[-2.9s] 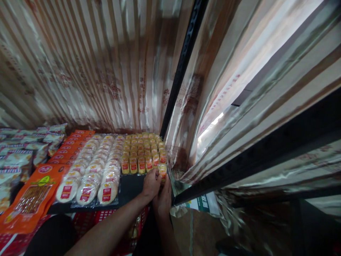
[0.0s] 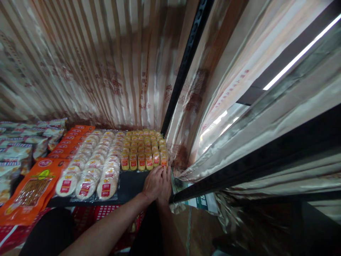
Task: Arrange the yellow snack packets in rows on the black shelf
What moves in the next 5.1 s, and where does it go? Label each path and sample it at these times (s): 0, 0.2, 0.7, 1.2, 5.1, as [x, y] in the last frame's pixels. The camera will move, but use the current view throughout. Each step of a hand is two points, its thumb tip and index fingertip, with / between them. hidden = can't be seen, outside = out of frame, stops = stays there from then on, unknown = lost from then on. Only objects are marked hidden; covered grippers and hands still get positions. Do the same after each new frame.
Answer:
right hand: [160, 178]/[159, 167] [162, 178]/[163, 167] [160, 189]/[161, 179] [141, 218]/[139, 208] [111, 229]/[116, 219]

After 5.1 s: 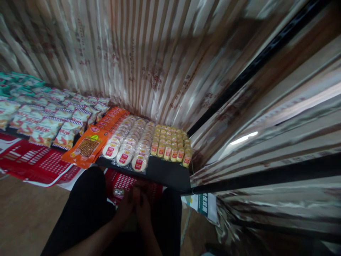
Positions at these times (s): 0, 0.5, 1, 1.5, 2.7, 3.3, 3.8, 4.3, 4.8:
yellow snack packet with red label: hidden [139, 192] [159, 185] [174, 174] [181, 161] stops
left hand: [135, 198]/[135, 193] [135, 203]/[136, 196] [154, 193]/[156, 184] [170, 181]/[172, 174] [180, 165]/[179, 159] [181, 167]/[180, 159] [180, 168]/[181, 162] stops
right hand: [137, 195]/[138, 191] [142, 202]/[143, 194] [163, 192]/[163, 184] [177, 182]/[179, 175] [183, 167]/[186, 161] [183, 168]/[186, 163] stops

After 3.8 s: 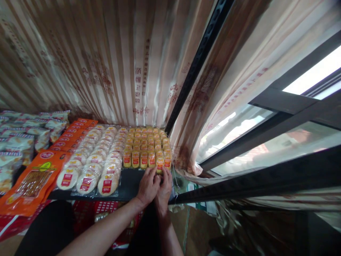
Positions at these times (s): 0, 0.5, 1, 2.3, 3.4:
left hand: [157, 176]/[159, 167] [157, 176]/[158, 167] [158, 177]/[159, 169] [132, 206]/[141, 206] unknown
right hand: [160, 176]/[162, 168] [160, 177]/[163, 167] [161, 178]/[164, 168] [138, 202]/[138, 191] [106, 224]/[108, 222]

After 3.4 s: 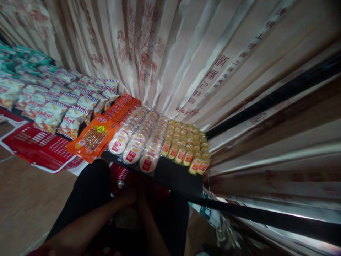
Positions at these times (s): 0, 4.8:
right hand: [132, 193]/[132, 191] [139, 190]/[141, 188]

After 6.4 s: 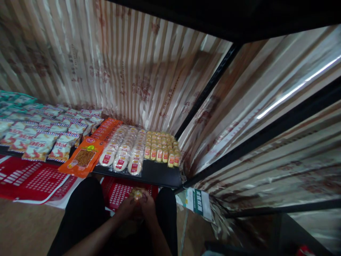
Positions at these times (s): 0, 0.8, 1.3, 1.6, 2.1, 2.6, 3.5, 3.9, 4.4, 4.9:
yellow snack packet with red label: [137, 196] [145, 192] [153, 183] [157, 180] [162, 173] [164, 168] [166, 161] stops
right hand: [140, 199]/[139, 193] [148, 192]/[147, 185] [157, 186]/[156, 179] [161, 184]/[159, 178] [167, 179]/[165, 173] [167, 175]/[167, 170] [169, 170]/[170, 163] stops

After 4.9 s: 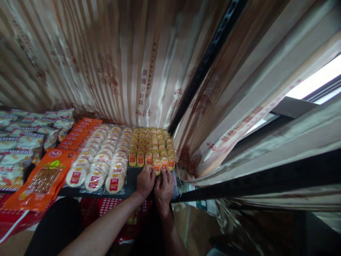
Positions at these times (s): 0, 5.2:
left hand: [153, 170]/[153, 171] [105, 207]/[108, 215]
right hand: [162, 178]/[161, 169] [110, 222]/[113, 213]

